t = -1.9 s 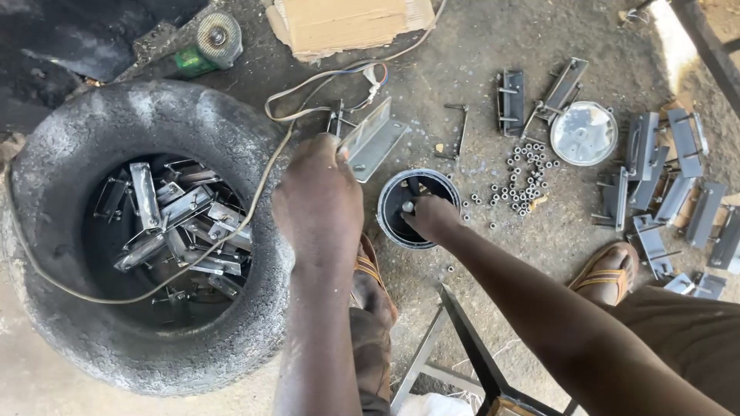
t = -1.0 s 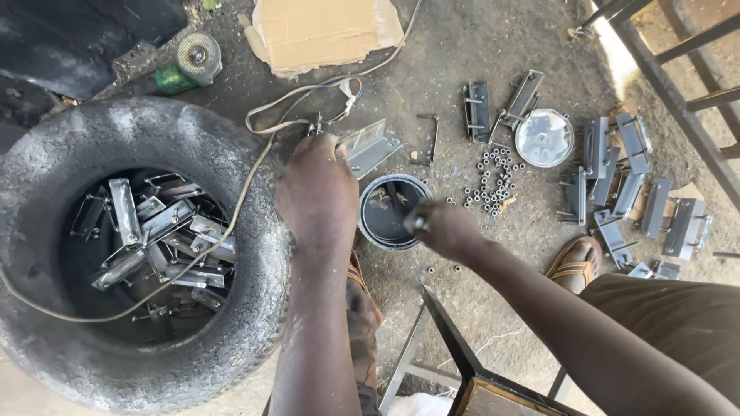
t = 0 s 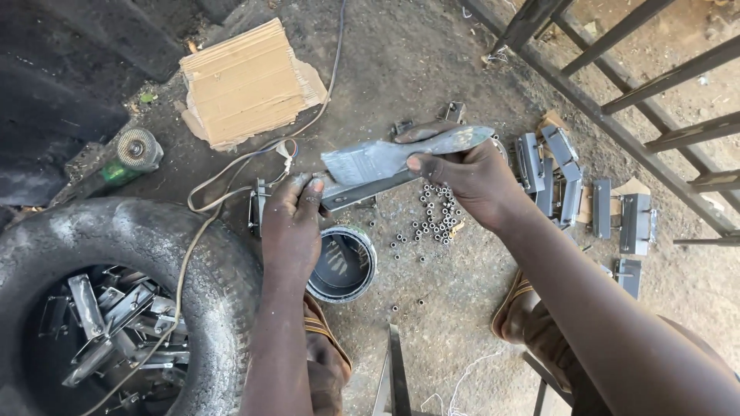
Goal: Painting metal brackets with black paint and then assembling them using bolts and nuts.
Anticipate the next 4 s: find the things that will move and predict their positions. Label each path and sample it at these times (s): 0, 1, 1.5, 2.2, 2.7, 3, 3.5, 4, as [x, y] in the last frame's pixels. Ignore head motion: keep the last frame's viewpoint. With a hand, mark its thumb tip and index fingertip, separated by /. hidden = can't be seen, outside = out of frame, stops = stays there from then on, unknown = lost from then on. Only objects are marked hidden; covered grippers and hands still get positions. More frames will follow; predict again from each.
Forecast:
paintbrush: [405, 153] [415, 140] [441, 130] [448, 132] [416, 149] [425, 130] [434, 145] [398, 169]
metal angle bracket with holes: [368, 188] [347, 183] [345, 175] [351, 180] [359, 189] stops
left hand: [315, 183]/[322, 173] [289, 183]/[300, 180] [281, 186]/[285, 178] [284, 187]/[298, 192] [307, 190]/[315, 183] [298, 183]/[300, 177] [314, 188]/[317, 185] [319, 192]/[322, 190]
right hand: [407, 161]/[412, 136] [403, 154]/[411, 132] [436, 138]/[440, 124] [449, 133]/[448, 127] [408, 165]/[407, 152] [428, 135]/[429, 123] [432, 135]/[429, 140] [398, 170]/[395, 170]

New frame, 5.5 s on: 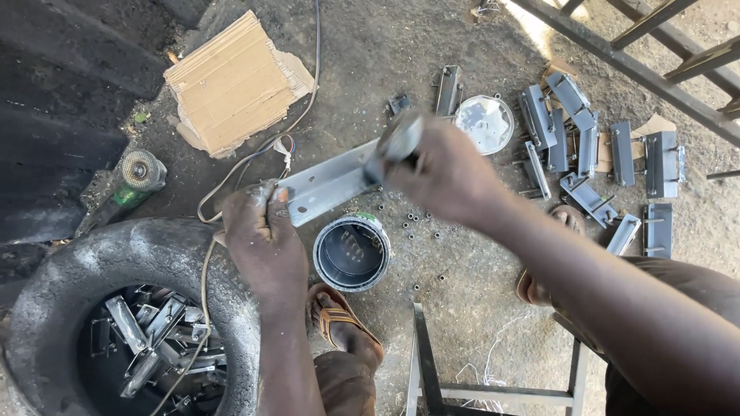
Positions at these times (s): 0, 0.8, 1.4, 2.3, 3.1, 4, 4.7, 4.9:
paintbrush: [393, 148] [437, 114] [423, 124] [436, 104] [343, 194] [402, 159] [442, 115] [397, 145]
metal angle bracket with holes: [331, 184] [326, 181] [319, 189] [330, 192] [295, 174] [299, 170] [316, 182] [316, 182]
left hand: [279, 186]/[278, 181] [259, 189]/[261, 184] [256, 204]/[253, 190] [273, 197]/[278, 189] [240, 203]/[244, 194] [241, 198]/[252, 186] [255, 194]/[261, 190] [267, 190]/[270, 185]
right hand: [389, 170]/[375, 163] [435, 120]/[429, 115] [425, 129]/[412, 113] [432, 104]/[429, 100] [349, 211]/[338, 209] [412, 162]/[408, 154] [447, 104]/[448, 103] [401, 138]/[401, 139]

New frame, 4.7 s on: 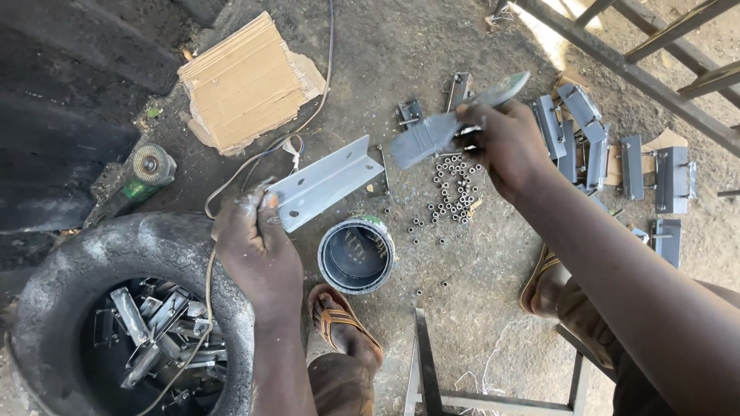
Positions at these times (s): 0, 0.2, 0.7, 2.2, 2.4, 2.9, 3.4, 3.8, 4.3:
paintbrush: [454, 121] [408, 149] [423, 146] [429, 192] [419, 207] [412, 220] [403, 217] [415, 170] [429, 139]
metal angle bracket with holes: [326, 183] [327, 183] [339, 187] [399, 229] [403, 228] [388, 234] [381, 231] [358, 202] [366, 198]
left hand: [266, 191]/[272, 188] [278, 188]/[281, 183] [298, 190]/[301, 189] [349, 233]/[351, 226] [353, 233]/[360, 223] [355, 235]/[364, 228] [341, 228]/[349, 220] [321, 215]/[324, 206] [313, 202]/[310, 195]
right hand: [460, 110]/[460, 110] [413, 142]/[412, 143] [430, 144]/[427, 143] [437, 199]/[412, 192] [426, 211]/[401, 201] [414, 226]/[388, 222] [426, 217]/[405, 208] [428, 184]/[416, 176] [433, 143]/[424, 137]

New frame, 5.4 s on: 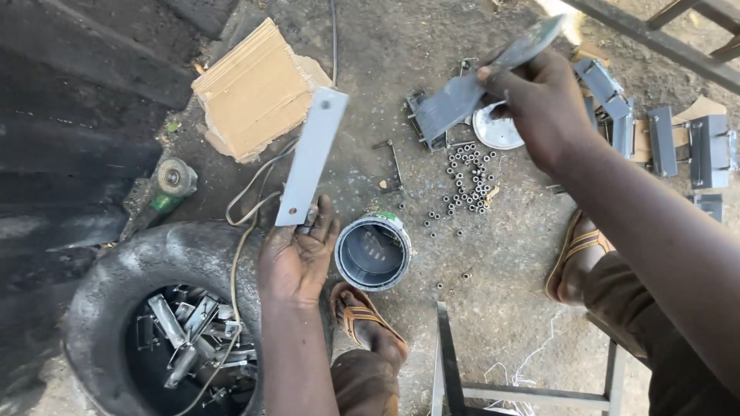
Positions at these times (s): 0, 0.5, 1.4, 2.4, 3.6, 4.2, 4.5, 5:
paintbrush: [486, 81] [461, 81] [345, 178] [464, 169] [478, 189] stops
metal angle bracket with holes: [312, 156] [330, 150] [361, 199] [307, 205] [334, 167] [403, 148] [414, 140] [419, 137]
square U-bolt: [395, 165] [395, 165] [395, 165] [395, 165] [355, 164] hidden [547, 27] [478, 94]
left hand: [298, 210]/[303, 206] [311, 211]/[318, 212] [345, 229]/[345, 238] [293, 229]/[308, 236] [331, 226]/[326, 232] [381, 195]/[380, 207] [389, 184]/[389, 192] [383, 178]/[382, 186]
right hand: [486, 73]/[480, 78] [459, 81]/[460, 82] [397, 169]/[388, 153] [480, 158]/[485, 156] [452, 162]/[438, 160] [499, 126]/[497, 106] [494, 137]/[480, 136] [460, 170]/[456, 166]

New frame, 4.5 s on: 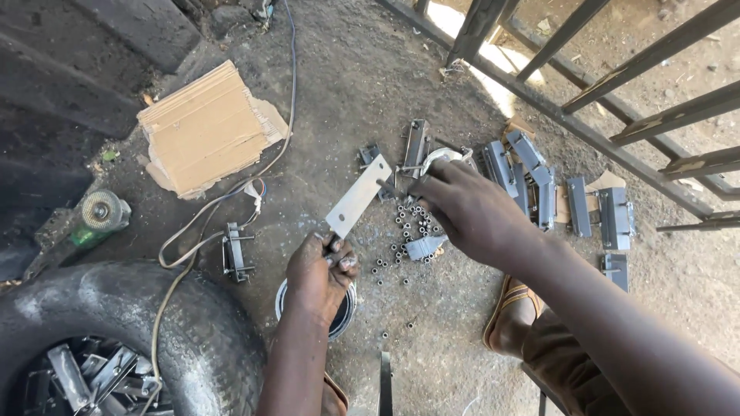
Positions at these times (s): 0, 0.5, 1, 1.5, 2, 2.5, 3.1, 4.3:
metal angle bracket with holes: [358, 196] [362, 195] [368, 197] [370, 200] [385, 220] [384, 217] [396, 252] [362, 237]
square U-bolt: hidden [364, 195] [351, 201] [334, 207] [326, 218] [299, 216] [355, 253] hidden
left hand: [332, 237]/[332, 245] [326, 233]/[323, 241] [330, 235]/[330, 242] [334, 237]/[333, 242] [350, 242]/[355, 246] [346, 242]/[346, 248] [368, 260]/[368, 278] [364, 238]/[373, 245]
right hand: [428, 203]/[416, 200] [393, 236]/[392, 229] [396, 231]/[394, 230] [398, 228]/[391, 228] [394, 230]/[398, 189] [409, 209]/[412, 190] [397, 236]/[392, 226] [369, 249]/[372, 255]

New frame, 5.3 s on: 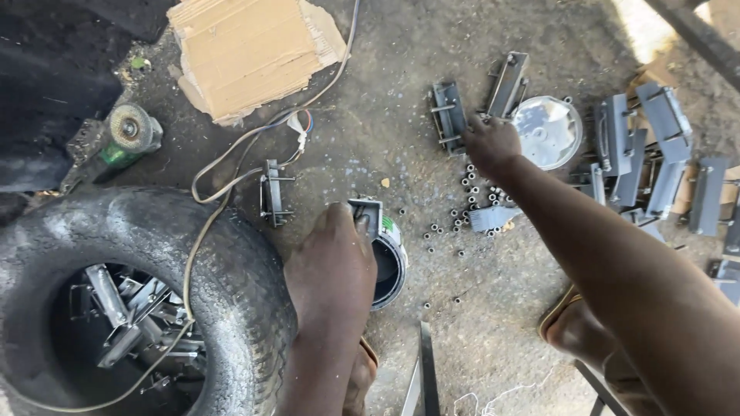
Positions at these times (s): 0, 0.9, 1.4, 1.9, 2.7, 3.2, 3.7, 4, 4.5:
metal angle bracket with holes: [365, 217] [365, 195] [381, 197] [373, 198] [371, 200] [375, 203] [385, 209] [403, 214] [421, 222]
square U-bolt: [361, 218] [332, 176] [340, 176] [343, 173] [338, 175] [341, 178] [366, 190] [381, 192] [393, 202]
square U-bolt: [478, 122] [520, 197] [491, 223] [470, 228] [465, 236] [463, 239] [463, 242] [452, 248] [469, 243]
left hand: [359, 228]/[348, 227] [333, 196]/[340, 192] [340, 196]/[350, 189] [337, 198]/[348, 196] [331, 195]/[342, 193] [340, 198]/[349, 192] [360, 207]/[369, 204] [372, 206]/[382, 206] [384, 222]/[392, 233]
right hand: [471, 144]/[464, 133] [496, 218]/[493, 211] [472, 211]/[465, 225] [467, 214]/[462, 222] [462, 222]/[457, 233] [457, 232]/[457, 238] [453, 234]/[450, 223] [448, 255]/[437, 226] [439, 263]/[450, 198]

